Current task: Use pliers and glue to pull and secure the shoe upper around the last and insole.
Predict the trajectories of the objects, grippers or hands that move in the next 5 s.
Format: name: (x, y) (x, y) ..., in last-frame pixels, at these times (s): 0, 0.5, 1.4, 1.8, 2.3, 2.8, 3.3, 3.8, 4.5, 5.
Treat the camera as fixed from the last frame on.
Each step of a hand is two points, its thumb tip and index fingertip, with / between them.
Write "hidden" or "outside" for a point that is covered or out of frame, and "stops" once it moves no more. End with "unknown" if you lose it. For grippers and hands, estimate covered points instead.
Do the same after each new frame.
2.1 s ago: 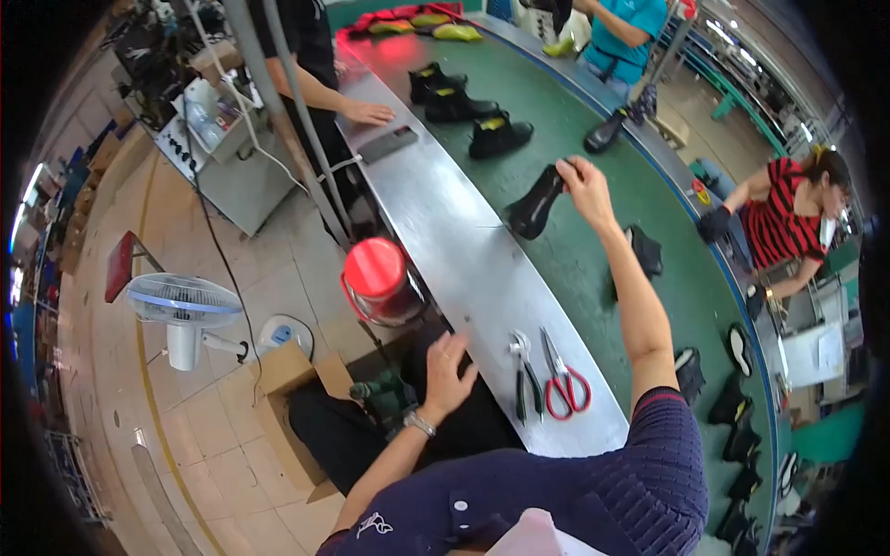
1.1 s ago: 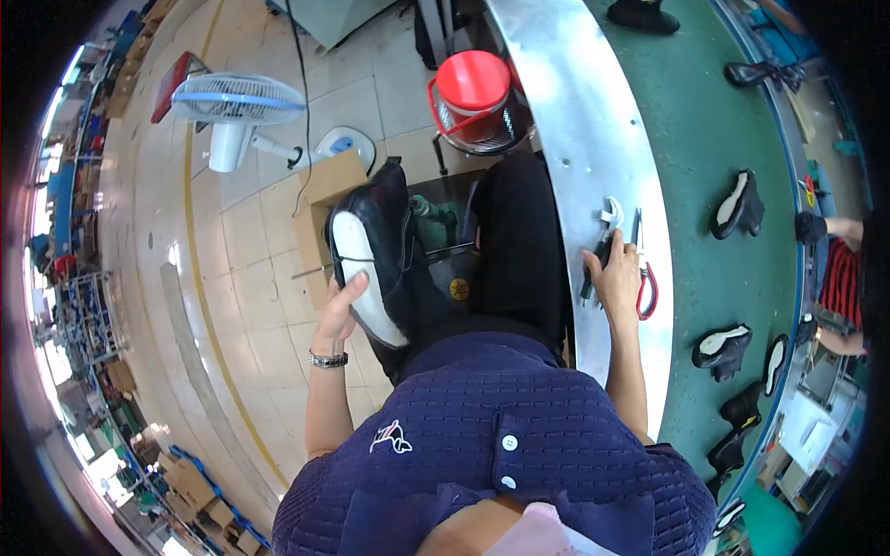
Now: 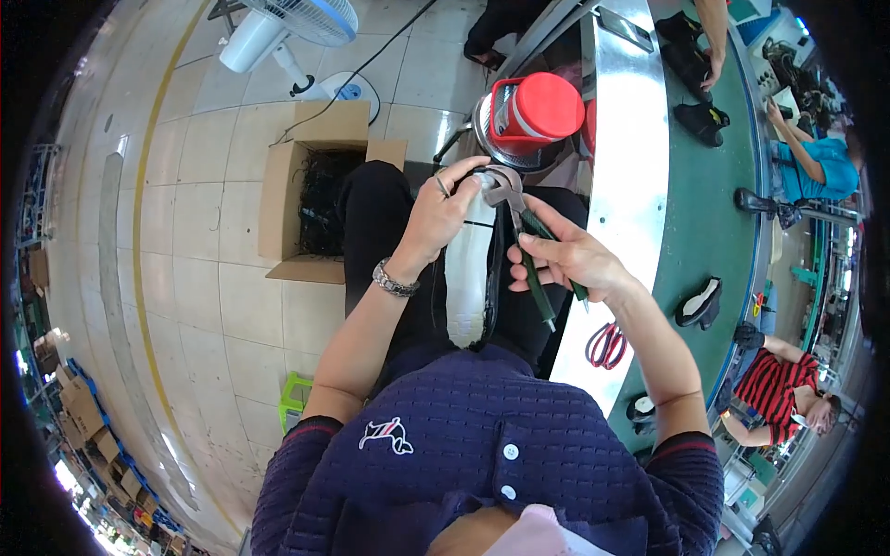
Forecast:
black ankle boot on a last: (471, 261) (472, 264) (473, 261) (466, 262) (476, 262) (470, 271) (530, 308) (593, 349) (470, 262) (470, 262)
green-handled lasting pliers: (526, 234) (523, 231) (509, 197) (501, 194) (615, 258) stops
red-handled scissors: (608, 338) (608, 338) (608, 338) (608, 338) (608, 338) (599, 321) (601, 350) (596, 348) (513, 319) (505, 310)
left hand: (477, 179)/(487, 164) (474, 176)/(482, 160) (469, 177)/(481, 159) (466, 189)/(475, 158) (436, 220)/(427, 182) (410, 193)/(407, 164) (613, 151)/(612, 101) (596, 161)/(605, 120) (455, 237)/(423, 192) (451, 236)/(439, 190)
right hand: (521, 229)/(513, 198) (518, 251)/(517, 204) (521, 215)/(521, 157) (517, 224)/(512, 168) (597, 276)/(624, 264) (584, 335)/(598, 332) (594, 335)/(576, 339) (596, 336)/(577, 334) (527, 301)/(480, 342) (501, 312)/(501, 343)

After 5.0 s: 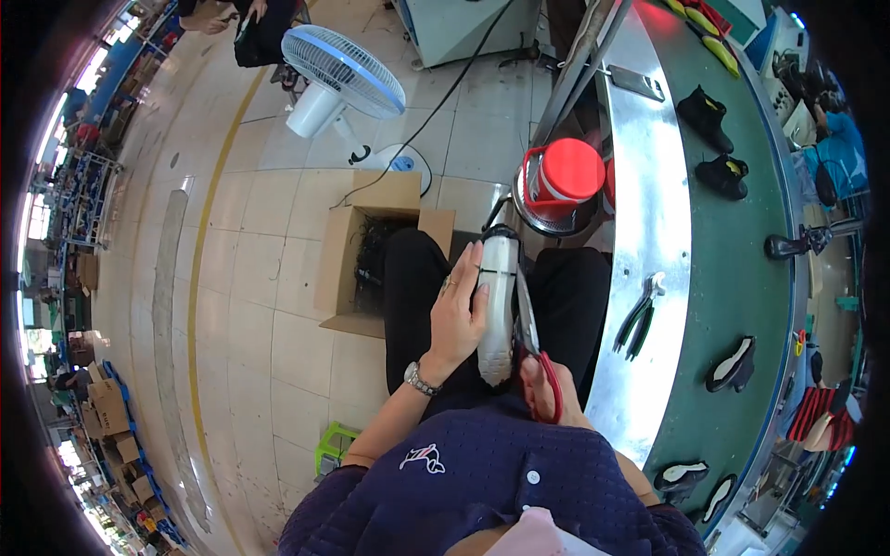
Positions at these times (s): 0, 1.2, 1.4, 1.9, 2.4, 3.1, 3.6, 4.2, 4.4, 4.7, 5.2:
black ankle boot on a last: (498, 303) (522, 321) (522, 321) (522, 321) (563, 293) (568, 247) (568, 263) (562, 256) (564, 253) (562, 253) (556, 254)
green-handled lasting pliers: (641, 314) (641, 314) (641, 314) (641, 314) (644, 300) (617, 289) (607, 290) (615, 263) (652, 233) (639, 252) (624, 240)
red-handled scissors: (535, 354) (638, 393) stops
left hand: (486, 286)/(475, 245) (391, 188)/(383, 183) (324, 166)/(319, 156) (353, 232)/(339, 221) (569, 287)/(575, 259) (585, 211)/(569, 200) (566, 291)/(583, 235) (566, 282)/(580, 242) stops
right hand: (530, 355)/(530, 384) (632, 371)/(638, 368) (628, 365)/(628, 363) (626, 352)/(627, 348) (627, 316)/(655, 306) (617, 297)/(619, 261) (596, 300)/(607, 266) (614, 272)/(619, 236) (624, 249)/(636, 214) (621, 261)/(636, 228) (610, 266)/(622, 227)

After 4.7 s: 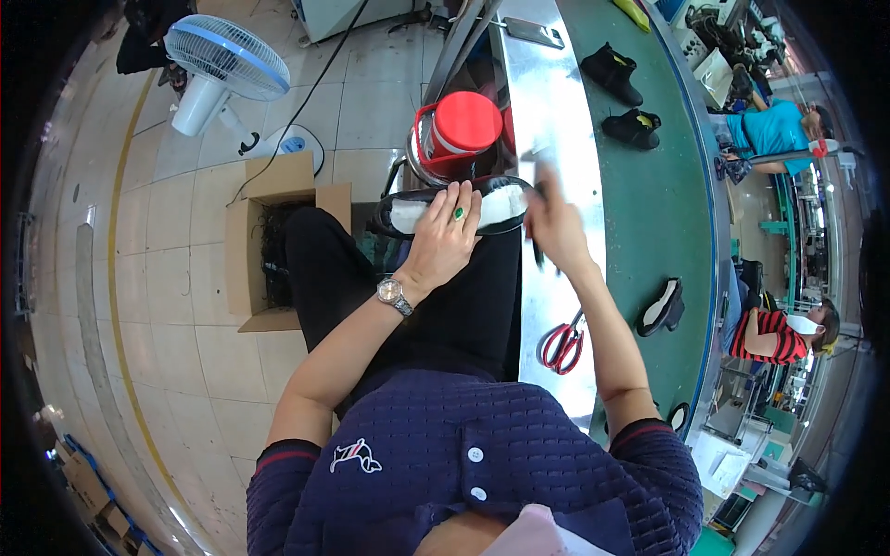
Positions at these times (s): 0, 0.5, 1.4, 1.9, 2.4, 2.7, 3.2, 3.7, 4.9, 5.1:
black ankle boot on a last: (456, 208) (449, 211) (458, 210) (454, 206) (446, 203) (450, 204) (431, 258) (382, 280) (387, 283) (404, 302)
green-handled lasting pliers: (540, 195) (521, 185) (495, 250) (482, 203) (461, 189) (450, 195) (489, 230) (404, 284) (394, 225) (412, 230)
left hand: (471, 237)/(475, 194) (468, 236)/(471, 195) (450, 223)/(448, 171) (438, 232)/(445, 195) (442, 226)/(442, 195) (410, 232)/(411, 190) (418, 288)/(378, 223) (368, 287)/(366, 280) (391, 255)/(381, 216) (406, 254)/(401, 220)
right hand: (522, 207)/(533, 171) (510, 214)/(518, 172) (480, 249)/(474, 228) (496, 223)/(495, 174) (468, 229)/(467, 179) (452, 233)/(453, 182) (491, 247)/(485, 207) (434, 306)/(408, 264) (414, 233)/(370, 191) (438, 241)/(399, 203)

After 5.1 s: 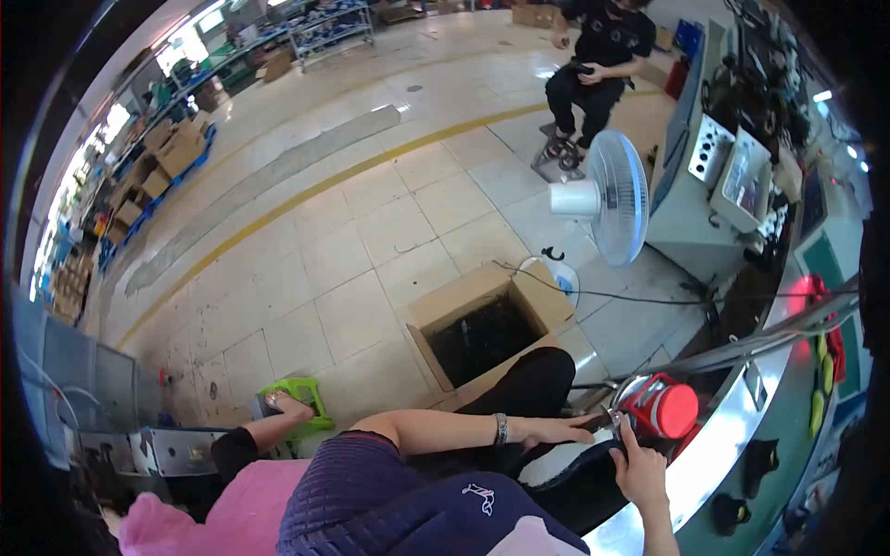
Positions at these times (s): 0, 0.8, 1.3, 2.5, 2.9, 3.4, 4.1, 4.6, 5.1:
black ankle boot on a last: (567, 460) (582, 445) (610, 442) (592, 441) (583, 448) (583, 449) (567, 433) (566, 417) (566, 411)
green-handled lasting pliers: (619, 434) (618, 437) (629, 425) (574, 465) (595, 456) (581, 453) (548, 447) (544, 425) (576, 426)
left hand: (596, 440)/(603, 418) (588, 445)/(603, 415) (592, 434)/(601, 411) (579, 426)/(593, 422) (578, 447)/(588, 425) (554, 483)/(577, 425) (515, 469)/(534, 444) (509, 459)/(535, 427) unknown
right hand: (617, 452)/(628, 413) (605, 452)/(621, 419) (615, 443)/(634, 406) (598, 482)/(578, 452) (599, 486)/(602, 443) (582, 479)/(592, 438) (551, 488)/(558, 439) (537, 468)/(558, 419) (557, 446)/(580, 410)

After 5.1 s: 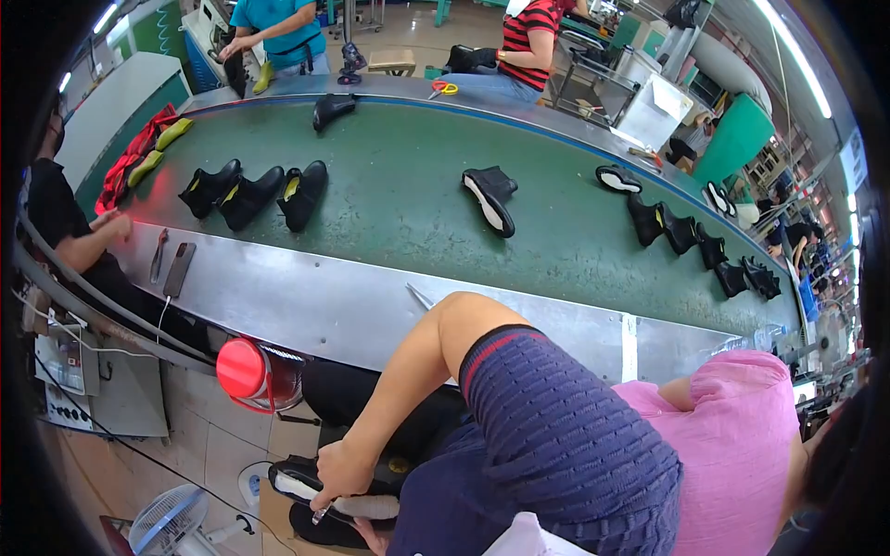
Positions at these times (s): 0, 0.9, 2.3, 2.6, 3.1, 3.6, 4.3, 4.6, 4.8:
black ankle boot on a last: (327, 495) (321, 503) (334, 321) (338, 322) (340, 332) (335, 336) (331, 382) (409, 236) (453, 209)
green-handled lasting pliers: (324, 510) (367, 337) (341, 317) stops
right hand: (351, 499)/(313, 511) (376, 367)/(362, 331) (356, 338)/(332, 294) (345, 327)/(325, 284) (345, 341)/(315, 287) (338, 338)/(312, 289) (392, 384)/(364, 345) (407, 259)/(425, 227) (414, 263)/(418, 244)

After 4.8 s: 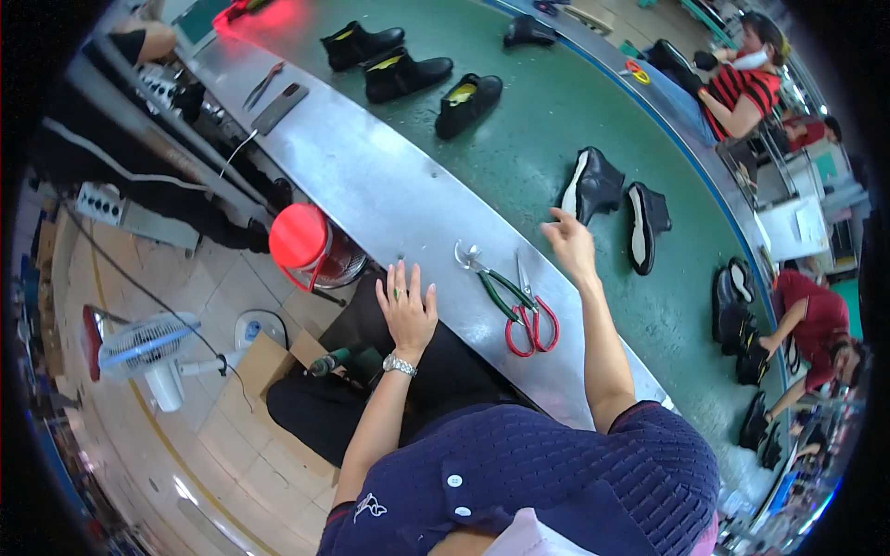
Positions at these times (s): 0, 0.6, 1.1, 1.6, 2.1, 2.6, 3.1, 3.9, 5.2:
green-handled lasting pliers: (489, 278) (476, 251) (476, 263) stops
black ankle boot on a last: (467, 104) (467, 104) (476, 102) (499, 140) (514, 319) (455, 264) (465, 310) (328, 338) (337, 411)
left hand: (432, 289)/(415, 267) (419, 292)/(415, 278) (426, 295)/(423, 283) (421, 294)/(418, 281) (459, 357)/(446, 267) (438, 314)/(435, 267) (446, 361)/(444, 320) (353, 360)/(355, 330) (384, 427)/(317, 405)
right hand: (541, 229)/(553, 213) (463, 276)/(468, 251) (443, 124)/(453, 112) (499, 109)/(511, 114) (566, 252)/(557, 273) (620, 344)/(623, 302) (674, 366)/(673, 337) (381, 403)/(367, 348) (361, 406)/(347, 384)

